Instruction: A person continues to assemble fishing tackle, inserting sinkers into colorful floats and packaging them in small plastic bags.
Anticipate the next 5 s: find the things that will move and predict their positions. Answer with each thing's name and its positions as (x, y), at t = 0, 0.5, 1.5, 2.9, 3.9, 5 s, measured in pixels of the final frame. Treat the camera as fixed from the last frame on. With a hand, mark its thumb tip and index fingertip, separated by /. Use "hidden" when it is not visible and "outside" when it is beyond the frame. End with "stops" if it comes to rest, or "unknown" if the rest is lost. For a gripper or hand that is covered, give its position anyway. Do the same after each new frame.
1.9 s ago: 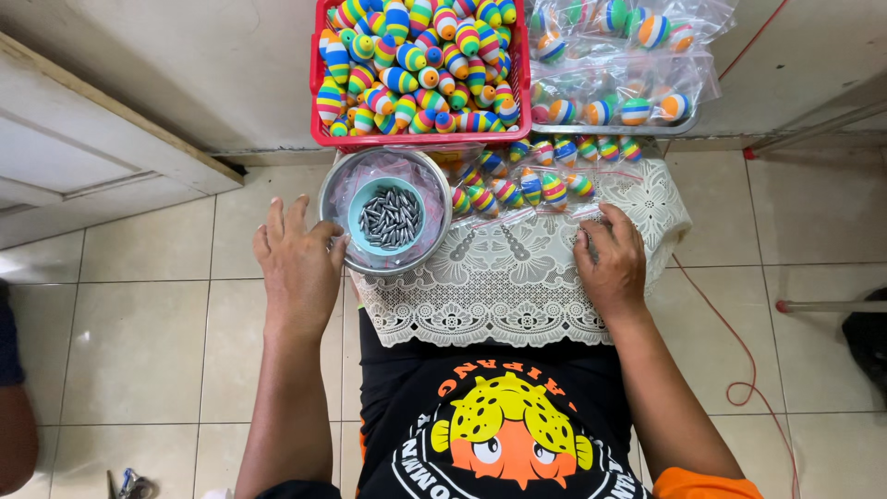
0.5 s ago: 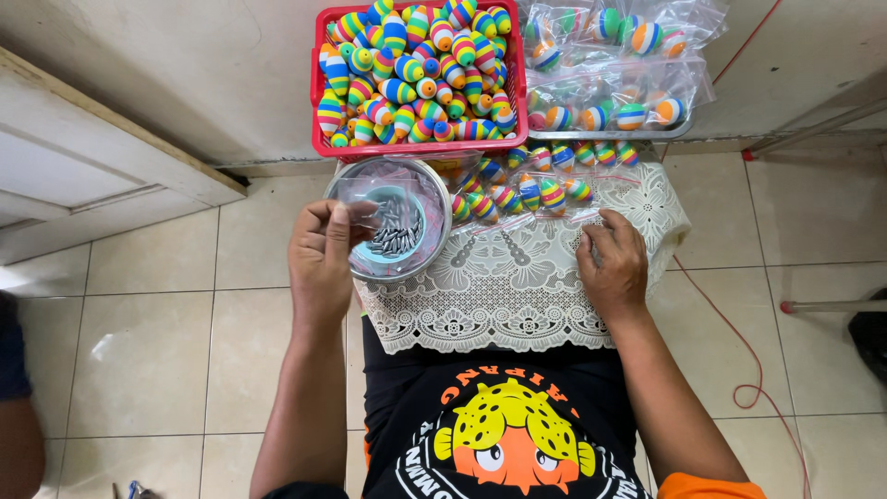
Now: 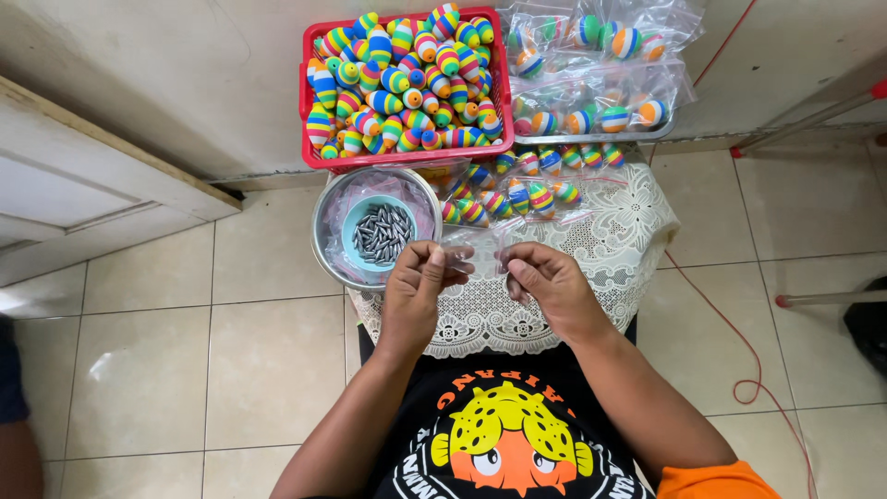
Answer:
small clear zip bag: (474, 249) (477, 247) (486, 281) (487, 305) (496, 286) (466, 298)
left hand: (435, 252)/(444, 255) (445, 261)/(436, 241) (503, 295)/(502, 257) (514, 320)/(509, 288) (508, 295)/(508, 263) (491, 306)/(477, 274)
right hand: (515, 264)/(501, 261) (511, 259)/(507, 262) (503, 299)/(507, 270) (520, 307)/(485, 292) (507, 291)/(497, 288) (516, 179)/(512, 165)

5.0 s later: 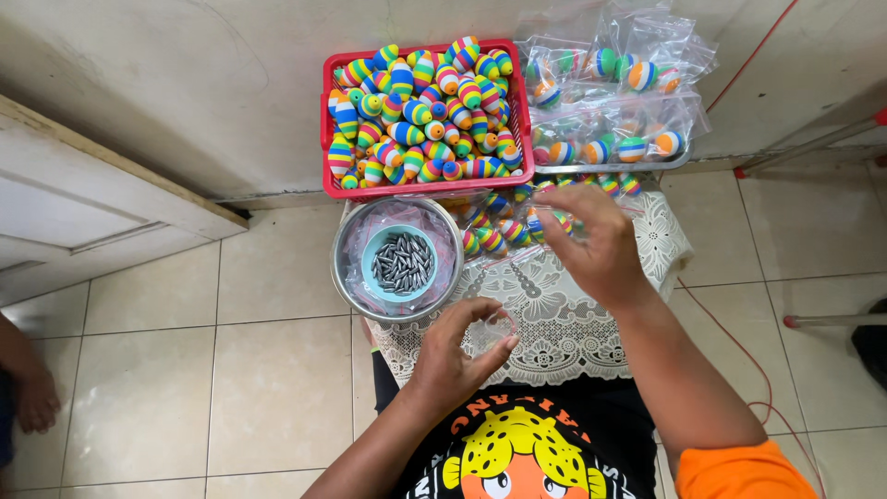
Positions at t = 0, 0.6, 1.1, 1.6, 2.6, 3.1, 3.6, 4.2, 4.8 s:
small clear zip bag: (489, 333) (488, 339) (492, 338) (472, 308) (484, 264) (496, 270) (500, 269) (513, 271) (491, 275)
rainbow-striped fishing float: (489, 94) (489, 91) (527, 83) (553, 154) (539, 250) (526, 264) (513, 270) (513, 275) (484, 280)
left hand: (515, 341)/(500, 307) (515, 344)/(505, 315) (519, 345)/(508, 314) (495, 315)/(479, 278) (510, 272)/(486, 228) (524, 280)/(516, 237) (527, 280)/(516, 241) (523, 273)/(525, 242) (509, 288)/(492, 251)
right hand: (541, 214)/(537, 201) (485, 111)/(480, 70) (524, 100)/(523, 64) (558, 167)/(555, 118) (552, 273)/(561, 220) (540, 273)/(544, 248) (527, 265)/(524, 247) (509, 279)/(518, 261) (522, 277)/(515, 277)

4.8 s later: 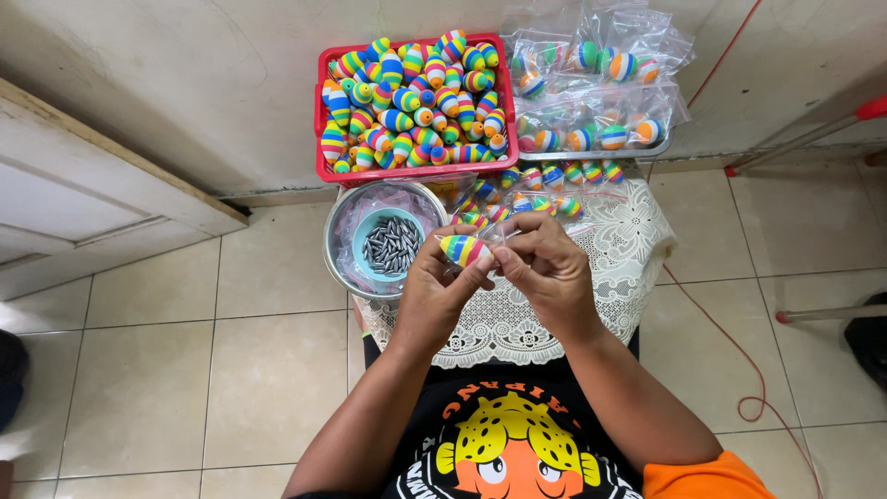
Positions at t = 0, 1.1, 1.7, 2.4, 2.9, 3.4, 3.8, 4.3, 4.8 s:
small clear zip bag: (474, 249) (487, 253) (490, 252) (493, 252) (492, 250) (490, 251) (494, 250) stops
rainbow-striped fishing float: (466, 251) (481, 258) (482, 258) (493, 256) (491, 256) (484, 258) (490, 258) (494, 262) (494, 266)
left hand: (491, 261)/(476, 229) (504, 267)/(508, 246) (508, 251)/(506, 246) (500, 244)/(504, 248) (511, 251)/(508, 252) (510, 249)/(506, 252) (505, 250)/(501, 251) (498, 249)/(495, 251) (498, 252)/(497, 256)
right hand: (503, 250)/(496, 251) (516, 264)/(520, 268) (515, 259)/(512, 259) (520, 256)/(517, 254) (520, 258)/(521, 257) (515, 259)/(515, 260) (510, 258)/(510, 258) (511, 260)/(515, 259) (505, 260)/(507, 260)

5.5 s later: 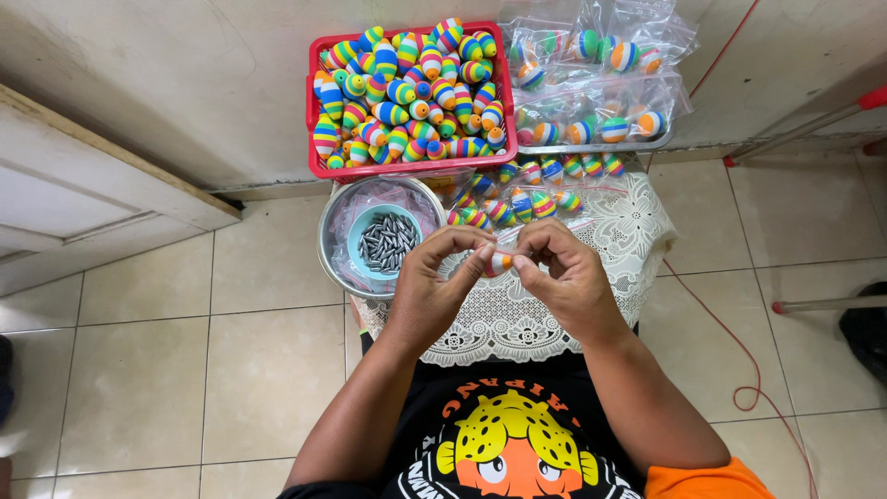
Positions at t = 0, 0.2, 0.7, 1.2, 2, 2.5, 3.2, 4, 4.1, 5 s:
small clear zip bag: (498, 256) (501, 257) (491, 259) (488, 259) (493, 262) (495, 264) (492, 271) (513, 311) (515, 314) (593, 200)
rainbow-striped fishing float: (496, 262) (499, 262) (487, 264) (484, 264) (490, 268) (494, 270) (491, 274) (510, 315) (514, 316) (591, 204)
left hand: (492, 248)/(493, 256) (500, 255)/(497, 257) (513, 262)/(507, 259) (509, 263)/(505, 260) (485, 253)/(476, 256) (489, 259)/(486, 261) (491, 266)/(487, 272) (504, 304)/(504, 306) (514, 308)/(513, 310) (485, 311)/(483, 291)
right hand: (514, 259)/(516, 261) (517, 259)/(518, 259) (514, 264)/(515, 262) (511, 266)/(513, 268) (519, 266)/(521, 270) (521, 267)/(525, 269) (502, 276)/(506, 275) (517, 323)/(521, 306) (518, 315)/(519, 312) (589, 182)/(588, 167)

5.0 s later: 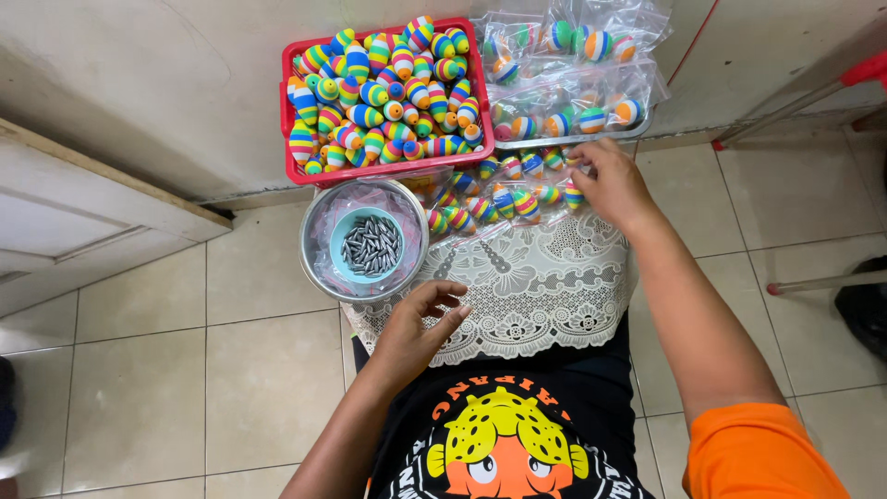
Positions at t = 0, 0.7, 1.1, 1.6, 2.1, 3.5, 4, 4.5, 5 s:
small clear zip bag: hidden hidden hidden hidden hidden (440, 248) (458, 239) (468, 250) (465, 242)
left hand: (468, 309)/(466, 289) (456, 309)/(454, 288) (367, 266)/(370, 268) (366, 201)/(367, 198) (375, 198)/(372, 198) (431, 229)/(418, 220) (459, 259)/(457, 263) (466, 274)/(465, 280) (461, 259)/(461, 261)
right hand: (572, 174)/(569, 159) (597, 217)/(592, 213) (537, 268)/(533, 267) (507, 289)/(508, 287) (507, 291)/(508, 287) (458, 251)/(453, 252) (480, 232)/(471, 237) (470, 228)/(466, 231) (482, 223)/(476, 220)

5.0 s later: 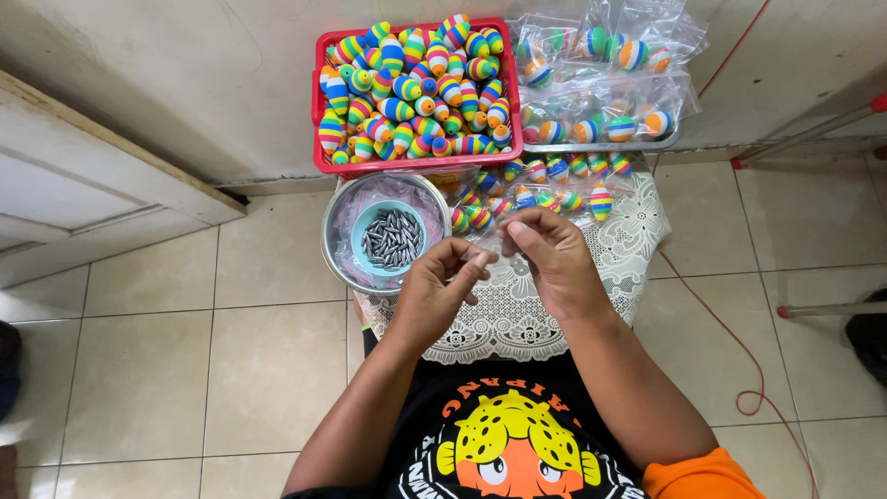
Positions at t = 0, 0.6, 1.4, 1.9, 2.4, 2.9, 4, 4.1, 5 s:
small clear zip bag: (492, 243) (490, 259) (475, 248) (479, 250) (489, 269) (493, 266) (495, 275) stops
left hand: (487, 259)/(486, 262) (481, 257)/(476, 255) (442, 242)/(441, 243) (456, 253)/(434, 226) (514, 294)/(507, 256) (503, 291)/(498, 250) (514, 295)/(501, 233) (512, 290)/(509, 243) (509, 295)/(510, 251)
right hand: (511, 225)/(505, 221) (499, 241)/(498, 238) (507, 248)/(501, 237) (511, 245)/(509, 255) (503, 256)/(514, 285) (496, 291)/(496, 268) (508, 275)/(504, 277) (503, 273)/(499, 276) (496, 295)/(487, 281)

